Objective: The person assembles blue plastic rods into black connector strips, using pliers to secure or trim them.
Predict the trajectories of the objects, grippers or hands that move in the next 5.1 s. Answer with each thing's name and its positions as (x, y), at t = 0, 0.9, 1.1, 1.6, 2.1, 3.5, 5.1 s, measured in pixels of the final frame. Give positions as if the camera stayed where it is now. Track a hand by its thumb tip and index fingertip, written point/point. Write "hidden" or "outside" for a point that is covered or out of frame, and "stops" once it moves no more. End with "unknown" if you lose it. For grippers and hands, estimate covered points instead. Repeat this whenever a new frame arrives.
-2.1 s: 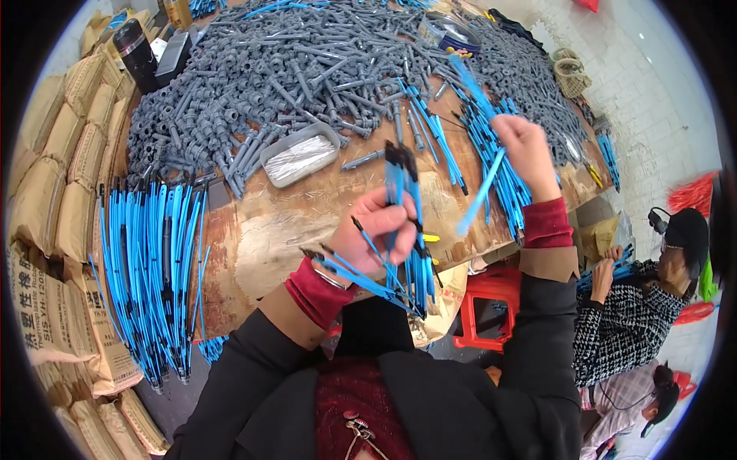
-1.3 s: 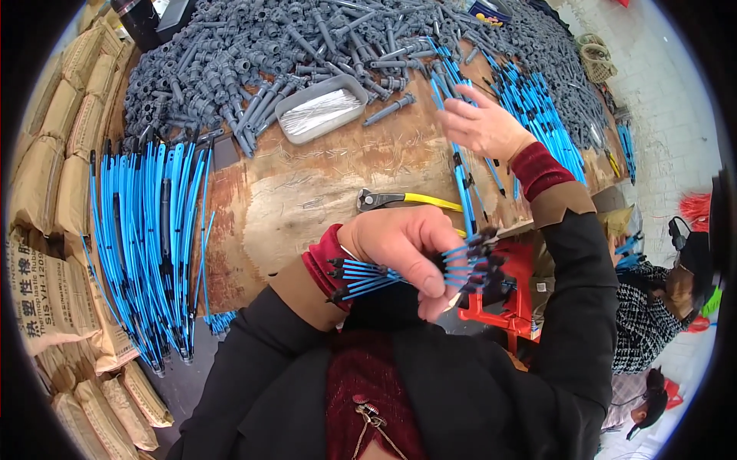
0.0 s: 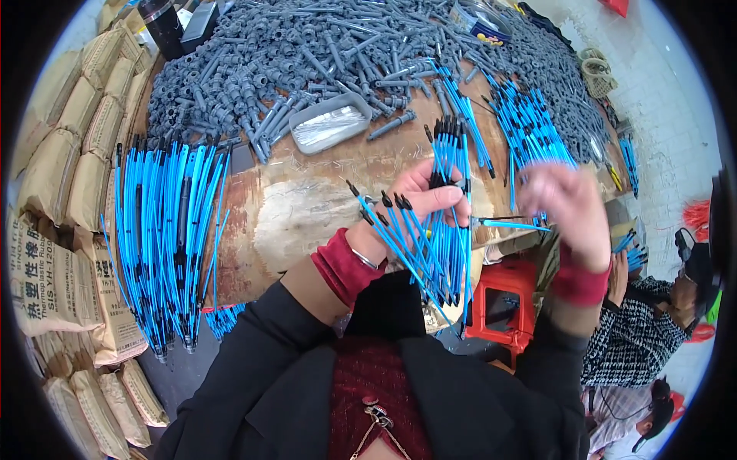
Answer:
bundle of blue rods with black tips: (443, 219) (444, 224) (453, 247) (353, 345) (331, 347) (308, 310) (309, 303)
blue rod with black connectors: (466, 115) (613, 119) (539, 300) hidden hidden hidden hidden
left hand: (454, 193)/(457, 175) (459, 203)/(468, 194) (468, 219)/(478, 206) (377, 352)/(380, 329) (343, 330)/(347, 319) (327, 296)/(331, 283) (320, 303)/(327, 287)
right hand: (524, 183)/(516, 175) (604, 119)/(601, 105) (549, 267)/(546, 247) (384, 339)/(378, 328) (416, 303)/(405, 291) (311, 281)/(308, 265) (325, 371)/(328, 372)

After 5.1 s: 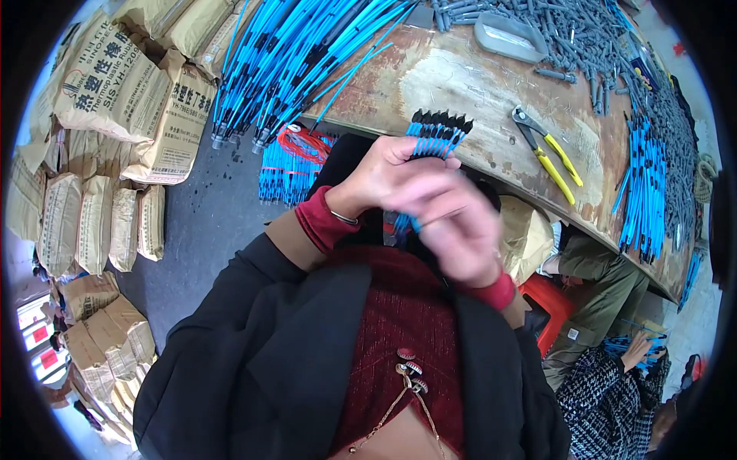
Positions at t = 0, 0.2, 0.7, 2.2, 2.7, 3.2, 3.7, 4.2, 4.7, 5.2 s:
thin metal wire: hidden hidden hidden hidden hidden (472, 116) (469, 103) (470, 102) (459, 102) (446, 90)
right hand: (422, 224)/(423, 227) (509, 158)/(509, 149) (501, 145)/(496, 127) (506, 142)/(498, 122) (512, 142)/(497, 116) (496, 133)/(489, 115) (495, 120)/(489, 105) (497, 118)/(491, 103) (486, 118)/(478, 101) (480, 122)/(458, 90)

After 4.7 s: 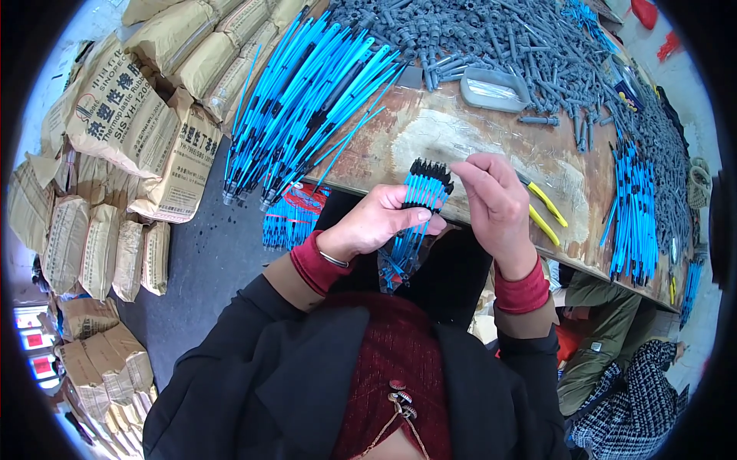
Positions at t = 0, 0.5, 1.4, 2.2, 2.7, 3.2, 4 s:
bundle of blue rods with black tips: (417, 216) (412, 210) (407, 211) (407, 217) (410, 221) (408, 230) (410, 231)
thin metal wire: (443, 164) (432, 153) (429, 154) (440, 175) (447, 189) (432, 218) (436, 227)
left hand: (427, 213)/(439, 204) (412, 182)/(434, 197) (415, 191)/(432, 199) (425, 221)/(435, 210) (429, 221)/(439, 212) (422, 232)/(435, 225) (423, 237)/(442, 225)
right hand: (469, 176)/(460, 163) (464, 179)/(442, 153) (459, 170)/(442, 155) (449, 178)/(436, 165) (473, 198)/(472, 186) (529, 148)/(528, 138) (494, 88)/(494, 85)

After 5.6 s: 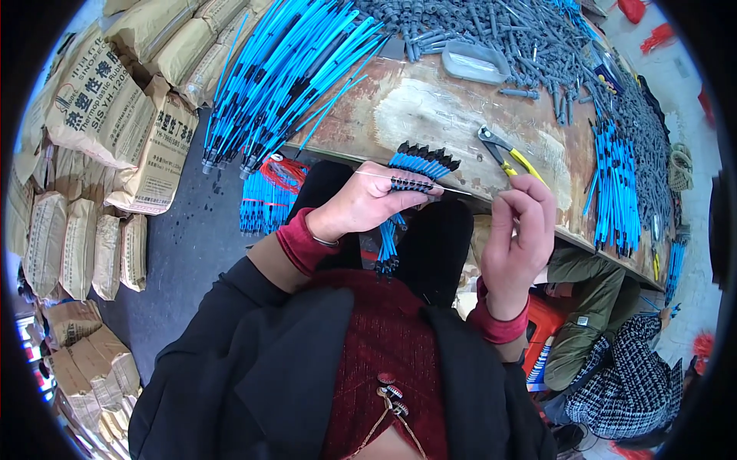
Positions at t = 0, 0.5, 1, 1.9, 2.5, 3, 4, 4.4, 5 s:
bundle of blue rods with black tips: (407, 193) (408, 188) (412, 184) (411, 185) (411, 187) (415, 184) (399, 174) (413, 177) (407, 178)
thin metal wire: (426, 186) (426, 181) (428, 177) (415, 169) (418, 170) (417, 172) hidden hidden (416, 161)
left hand: (423, 199)/(438, 189) (421, 196)/(437, 185) (422, 193)/(439, 185) (422, 195)/(438, 188) (424, 193)/(440, 187) (425, 194)/(439, 187) (400, 173)/(409, 169) (427, 186)/(442, 182) (420, 190)/(434, 182)
right hand: (502, 204)/(509, 198) (492, 188)/(497, 182) unknown

